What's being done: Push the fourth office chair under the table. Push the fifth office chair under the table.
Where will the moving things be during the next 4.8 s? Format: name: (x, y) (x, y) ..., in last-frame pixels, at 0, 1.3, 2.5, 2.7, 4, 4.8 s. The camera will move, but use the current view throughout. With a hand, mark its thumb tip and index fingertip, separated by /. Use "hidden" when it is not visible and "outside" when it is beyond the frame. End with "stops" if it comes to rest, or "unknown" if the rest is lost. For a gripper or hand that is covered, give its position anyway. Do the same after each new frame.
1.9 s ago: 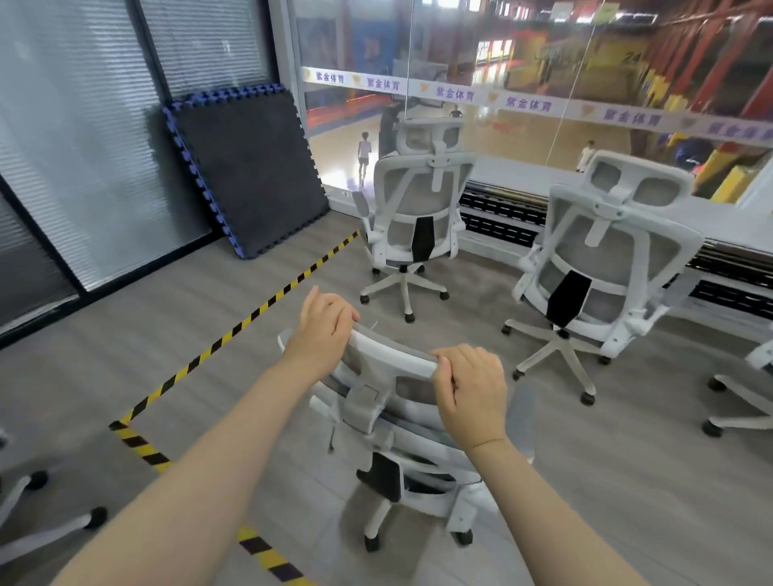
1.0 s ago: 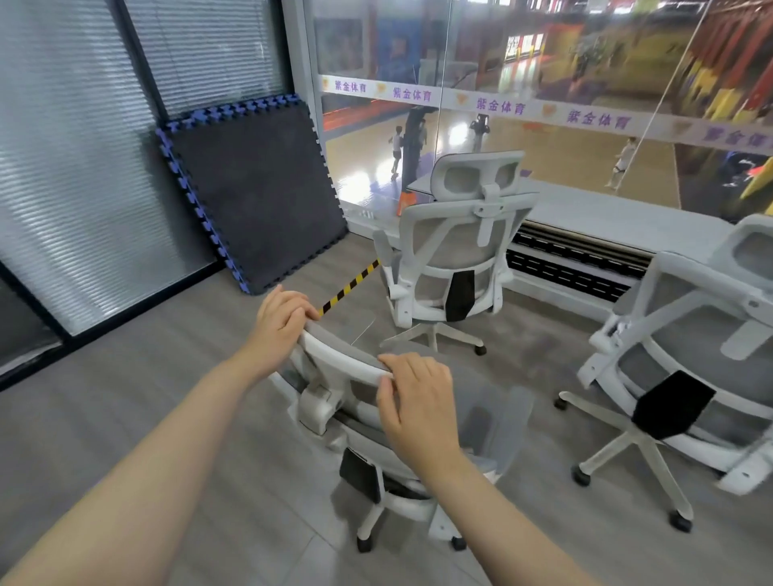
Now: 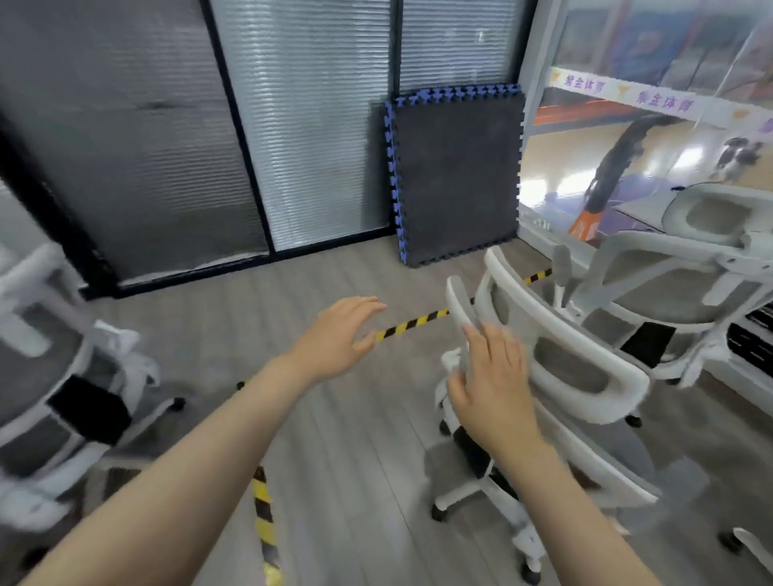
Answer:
left hand: (375, 330)/(384, 302) outside outside outside unknown
right hand: (461, 374)/(470, 333) outside outside outside unknown

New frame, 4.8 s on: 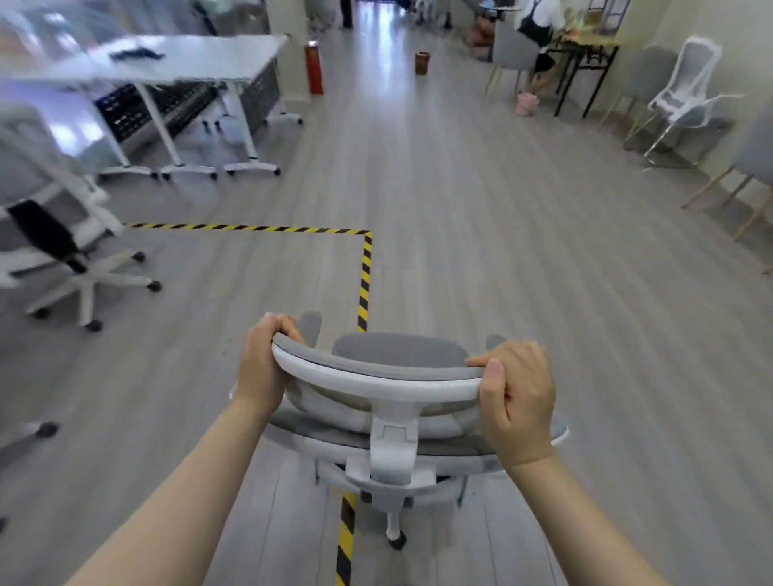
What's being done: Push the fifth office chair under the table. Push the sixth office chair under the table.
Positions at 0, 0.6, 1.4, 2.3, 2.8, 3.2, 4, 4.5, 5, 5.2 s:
white office chair with grey mesh: (393, 435) (270, 388) (85, 435) (41, 454) stops
left hand: (283, 323)/(294, 351) (64, 328)/(101, 351) outside outside (111, 354)/(118, 322) (419, 419)/(424, 378) unknown
right hand: (502, 354)/(476, 369) (277, 249)/(273, 276) outside outside (248, 350)/(264, 299) (582, 520)/(622, 480) unknown

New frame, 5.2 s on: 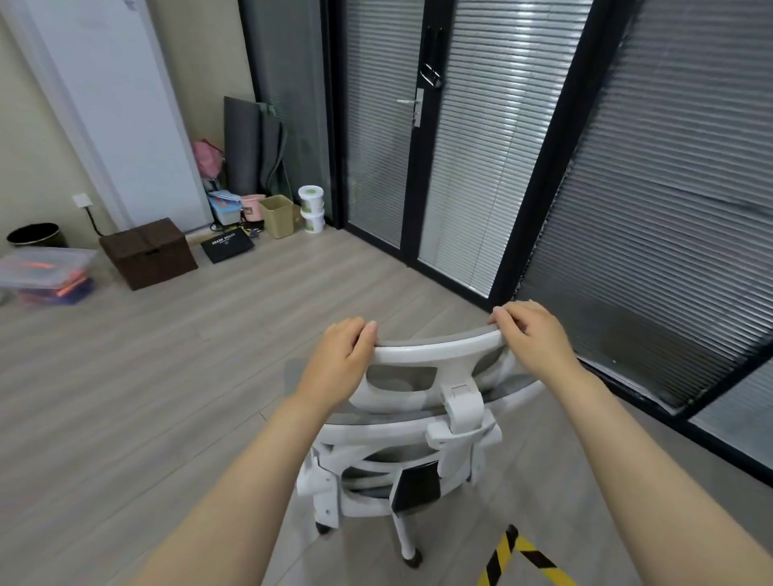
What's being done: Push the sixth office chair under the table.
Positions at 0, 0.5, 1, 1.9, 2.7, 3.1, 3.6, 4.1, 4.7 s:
white office chair with grey mesh: (411, 429) (362, 464) (144, 554) hidden hidden hidden hidden hidden hidden
left hand: (371, 320)/(367, 350) (233, 352)/(229, 396) outside unknown
right hand: (498, 312)/(489, 329) (413, 356)/(395, 380) (22, 473)/(31, 501) unknown

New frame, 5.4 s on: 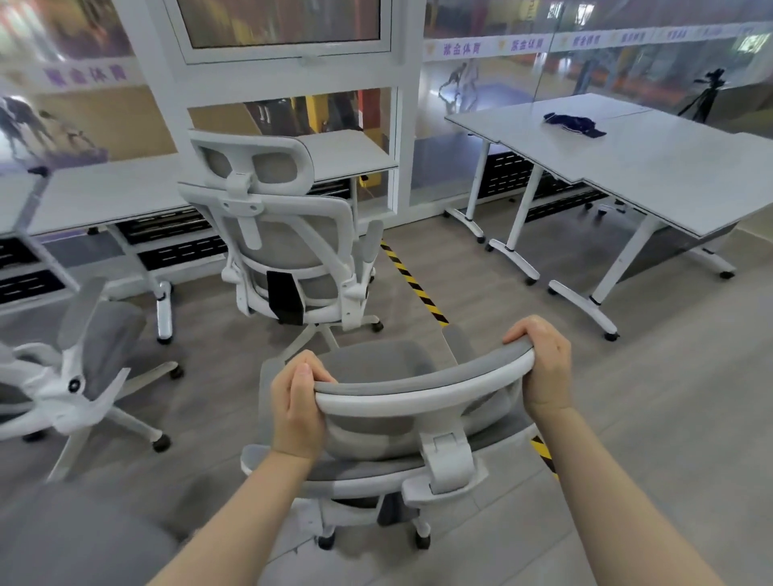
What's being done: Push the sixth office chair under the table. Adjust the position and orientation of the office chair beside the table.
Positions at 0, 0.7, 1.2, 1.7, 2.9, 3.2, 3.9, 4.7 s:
white office chair with grey mesh: (393, 441) (451, 392) (466, 371) (467, 362) (423, 394) stops
left hand: (311, 365)/(331, 392) (359, 340)/(380, 362) (378, 317)/(398, 337) (387, 307)/(403, 326) (276, 360)/(267, 341) (138, 408)/(127, 385) (86, 328)/(87, 316) (180, 198)/(174, 177)
right hand: (524, 332)/(510, 349) (536, 288)/(524, 307) (543, 274)/(532, 292) (549, 267)/(536, 284) (396, 278)/(396, 261) (246, 313)/(255, 290) (223, 286)/(238, 266) (239, 197)/(262, 181)

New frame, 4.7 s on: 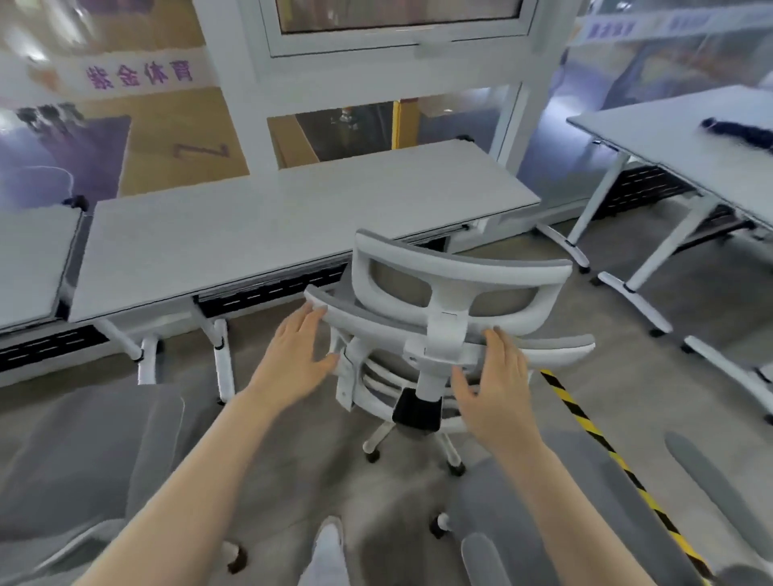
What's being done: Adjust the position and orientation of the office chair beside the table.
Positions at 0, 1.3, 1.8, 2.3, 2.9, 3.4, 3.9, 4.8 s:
white office chair with grey mesh: (568, 520) (568, 520) (568, 520) (568, 520) (568, 520) (568, 520) (568, 520) outside
white office chair with grey mesh: (435, 344) (460, 344) (476, 346) (471, 347) (467, 336) (470, 335) (456, 342) (456, 342)
left hand: (340, 351)/(323, 304) (425, 363)/(446, 332) (479, 374)/(484, 350) (477, 372)/(484, 347) (475, 370)/(483, 341) (455, 375)/(464, 338) (547, 535)/(574, 496) outside
right hand: (454, 367)/(487, 329) (520, 311)/(542, 305) (563, 304)/(576, 299) (565, 309)/(581, 303) (562, 303)/(579, 301) (616, 420)/(673, 404) outside outside

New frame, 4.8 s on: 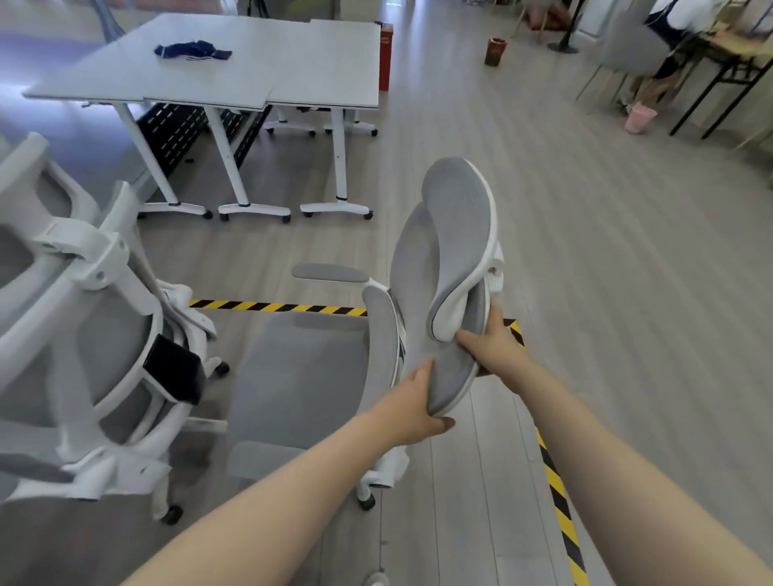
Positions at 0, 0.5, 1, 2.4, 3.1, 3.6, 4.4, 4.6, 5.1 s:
white office chair with grey mesh: (393, 356) (391, 357) (383, 357) (352, 343) (246, 378) (246, 378) hidden hidden hidden
left hand: (453, 422)/(431, 353) (438, 436)/(430, 367) (429, 431)/(420, 364) (391, 411)/(378, 359) (5, 510)/outside outside unknown
right hand: (456, 333)/(479, 297) (460, 346)/(481, 303) (448, 342)/(466, 297) (409, 328)/(423, 294) (130, 438)/(152, 397) outside unknown

